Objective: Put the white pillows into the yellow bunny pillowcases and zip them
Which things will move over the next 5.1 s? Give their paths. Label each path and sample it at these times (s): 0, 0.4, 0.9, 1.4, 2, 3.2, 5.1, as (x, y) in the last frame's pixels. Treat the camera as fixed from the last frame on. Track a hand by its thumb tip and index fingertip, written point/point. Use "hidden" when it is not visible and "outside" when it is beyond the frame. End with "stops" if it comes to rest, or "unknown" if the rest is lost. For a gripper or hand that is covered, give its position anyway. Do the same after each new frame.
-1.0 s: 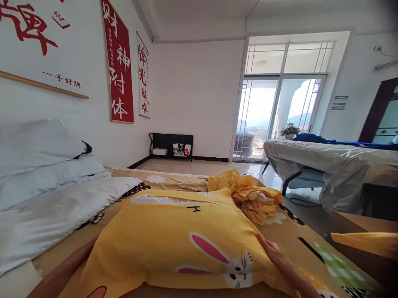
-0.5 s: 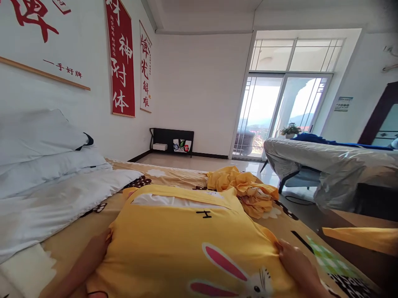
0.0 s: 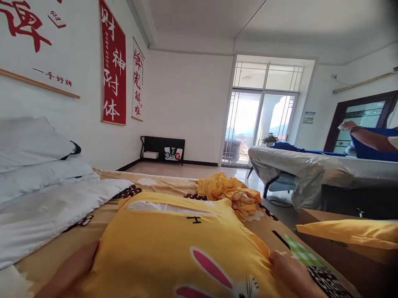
yellow bunny pillowcase with white pillow inside: (182, 248) (176, 250) (170, 241) (173, 247) (176, 236) (183, 227) (157, 229)
right hand: (277, 266)/(273, 270) (208, 216)/(205, 216) (209, 214)/(217, 225) (217, 211)/(217, 205) (215, 195)/(216, 201) (215, 190)/(219, 196) (210, 207)/(212, 206)

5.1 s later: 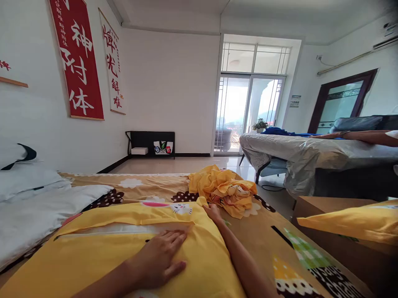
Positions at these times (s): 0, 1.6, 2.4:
yellow bunny pillowcase with white pillow inside: (134, 248) (138, 245) (120, 262)
left hand: (188, 266)/(192, 236) (198, 263)/(202, 235) (189, 263)/(191, 230)
right hand: (202, 205)/(204, 203) (213, 207)/(216, 207) (199, 205)/(195, 204)

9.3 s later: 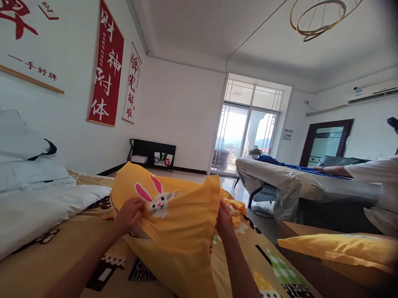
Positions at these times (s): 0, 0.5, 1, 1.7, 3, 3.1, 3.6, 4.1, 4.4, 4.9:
yellow bunny pillowcase with white pillow inside: (171, 225) (169, 228) (169, 224) (170, 226) (166, 218) (167, 217) (166, 214) (164, 212) (164, 215) (166, 216)
left hand: (142, 210)/(144, 213) (194, 192)/(194, 197) (184, 176)/(181, 185) (195, 206)/(194, 197) (194, 210)/(192, 213) (190, 208)/(192, 211) (194, 198)/(197, 204) (192, 206)/(192, 198) (186, 193)/(190, 191) (191, 197)/(192, 192)
right hand: (216, 198)/(210, 197) (206, 210)/(201, 211) (206, 202)/(203, 208) (214, 222)/(211, 223) (209, 202)/(206, 207) (209, 199)/(207, 204) (212, 196)/(209, 199) (203, 203)/(197, 202) (206, 203)/(200, 204) (205, 216)/(198, 212)

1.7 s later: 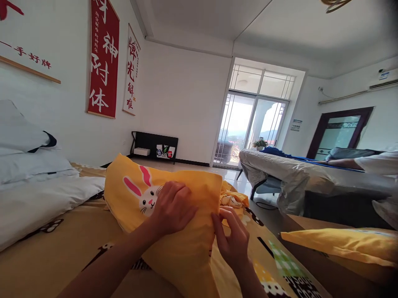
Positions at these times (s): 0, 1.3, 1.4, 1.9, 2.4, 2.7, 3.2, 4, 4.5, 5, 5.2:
yellow bunny pillowcase with white pillow inside: (165, 222) (162, 213) (163, 212) (163, 208) (161, 206) (161, 209) (162, 210) (163, 212) (165, 210) stops
left hand: (193, 201)/(193, 192) (193, 204)/(190, 208) (188, 202)/(190, 206) (193, 192)/(196, 198) (190, 200)/(191, 192) (184, 187)/(188, 184) (189, 192)/(190, 186) (186, 208)/(188, 220) (198, 211)/(194, 222) (195, 177)/(195, 185) (195, 185)/(199, 188)
right hand: (215, 217)/(211, 219) (209, 196)/(206, 201) (209, 193)/(208, 198) (213, 189)/(210, 192) (203, 197)/(197, 196) (206, 197)/(200, 198) (205, 210)/(198, 205) (206, 208)/(203, 214) (212, 214)/(212, 217) (209, 221)/(211, 220) (208, 221)/(204, 220)

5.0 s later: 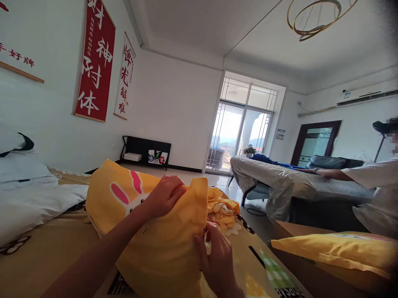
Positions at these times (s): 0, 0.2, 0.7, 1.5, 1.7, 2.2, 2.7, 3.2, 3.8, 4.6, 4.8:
left hand: (184, 186)/(184, 193) (185, 194)/(188, 197) (186, 203)/(190, 205) (183, 203)/(179, 214) (181, 204)/(175, 215) (179, 190)/(182, 190) (186, 213)/(190, 207) (191, 202)/(193, 208) (190, 203)/(194, 209) (184, 208)/(196, 205) (184, 209)/(194, 209)
right hand: (199, 233)/(201, 232) (197, 233)/(192, 233) (207, 243)/(203, 248) (201, 214)/(199, 220) (203, 212)/(202, 217) (197, 223)/(191, 221) (199, 215)/(195, 223) (199, 201)/(195, 202) (201, 203)/(197, 203) (201, 213)/(196, 210) (203, 208)/(199, 206)

